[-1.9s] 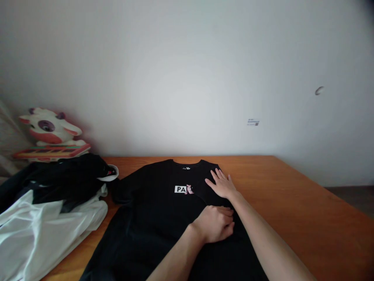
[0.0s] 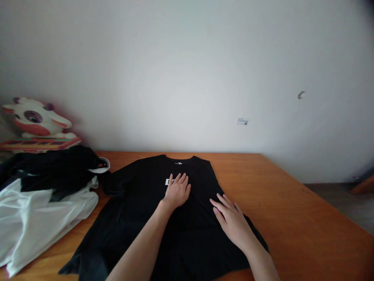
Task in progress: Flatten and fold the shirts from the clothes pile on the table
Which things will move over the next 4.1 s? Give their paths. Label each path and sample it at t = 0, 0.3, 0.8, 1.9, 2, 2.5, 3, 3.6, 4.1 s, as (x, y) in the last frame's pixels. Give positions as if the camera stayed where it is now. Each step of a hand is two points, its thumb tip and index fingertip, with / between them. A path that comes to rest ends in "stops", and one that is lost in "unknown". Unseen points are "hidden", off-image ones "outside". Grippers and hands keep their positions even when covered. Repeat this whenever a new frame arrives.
black T-shirt with pink and white print: (172, 212) (172, 212) (172, 212) (174, 213) (176, 213) (177, 215) stops
left hand: (189, 185)/(190, 178) (195, 187)/(196, 189) (199, 195)/(200, 193) (201, 191)/(205, 187) (202, 191)/(205, 188) (145, 178)/(144, 174) unknown
right hand: (215, 209)/(209, 200) (215, 213)/(209, 206) (217, 212)/(212, 209) (239, 202)/(237, 206) (241, 203)/(239, 206) (240, 203)/(238, 207) (239, 202)/(239, 202) (224, 201)/(222, 203) (210, 202)/(208, 202)

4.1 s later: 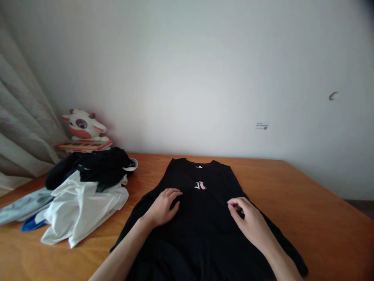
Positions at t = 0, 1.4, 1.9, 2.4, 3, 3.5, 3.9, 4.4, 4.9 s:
left hand: (178, 203)/(184, 195) (169, 207)/(184, 198) (164, 195)/(175, 188) (174, 203)/(178, 191) (169, 209)/(180, 203) (168, 193)/(176, 186) (170, 191)/(173, 185) (181, 172)/(180, 166) (181, 171)/(182, 166)
right hand: (231, 205)/(228, 206) (196, 181)/(198, 181) (198, 181)/(198, 182) (187, 185)/(187, 181) (197, 182)/(198, 182) (184, 185)/(183, 180) (176, 193)/(181, 182) (177, 192)/(183, 180) (190, 182)/(189, 176)

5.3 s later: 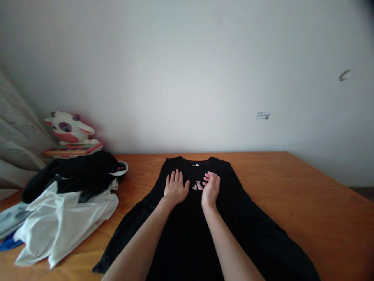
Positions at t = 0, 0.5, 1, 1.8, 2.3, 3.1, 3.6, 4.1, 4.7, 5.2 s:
left hand: (188, 182)/(181, 173) (194, 195)/(193, 183) (196, 197)/(196, 184) (196, 197)/(196, 184) unknown
right hand: (211, 175)/(207, 174) (218, 175)/(211, 174) (202, 181)/(199, 179) (203, 181)/(200, 183) (202, 181)/(200, 182) (198, 181)/(200, 180) (199, 181)/(200, 180) (199, 182)/(198, 180) (199, 182)/(199, 180) (199, 187)/(197, 184)

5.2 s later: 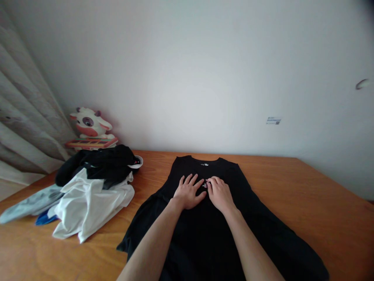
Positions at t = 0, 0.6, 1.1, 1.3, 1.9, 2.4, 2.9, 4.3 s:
left hand: (206, 193)/(203, 180) (206, 193)/(203, 180) (204, 191)/(203, 194) (197, 211)/(192, 213) (181, 234)/(171, 234) outside/(168, 263) outside/(170, 265) (152, 177)/(158, 179)
right hand: (209, 184)/(207, 181) (225, 216)/(224, 206) (244, 222)/(239, 216) (255, 225)/(250, 221) (244, 228)/(251, 238) (240, 225)/(243, 230) (237, 270)/(229, 261) (258, 236)/(253, 217)

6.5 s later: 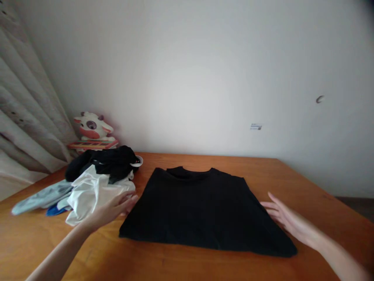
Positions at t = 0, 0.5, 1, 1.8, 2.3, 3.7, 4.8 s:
black T-shirt with pink and white print: (199, 209) (199, 210) (194, 231) (195, 225) (195, 224) (194, 219) (193, 220)
right hand: (266, 192)/(257, 203) (278, 234)/(269, 220) (284, 237)/(278, 232) (246, 196)/(248, 194) (255, 194)/(261, 195) (250, 187)/(247, 179) (198, 184)/(201, 177)

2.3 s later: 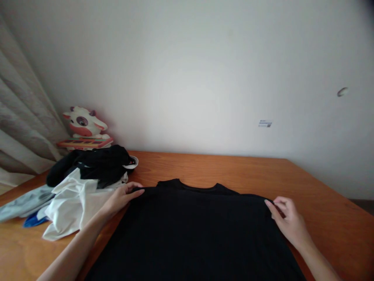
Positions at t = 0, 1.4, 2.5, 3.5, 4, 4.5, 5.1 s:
left hand: (143, 190)/(142, 189) (141, 184)/(140, 171) (197, 193)/(193, 182) (197, 192)/(197, 184) stops
right hand: (267, 204)/(273, 204) (260, 194)/(256, 184) (200, 190)/(203, 181) stops

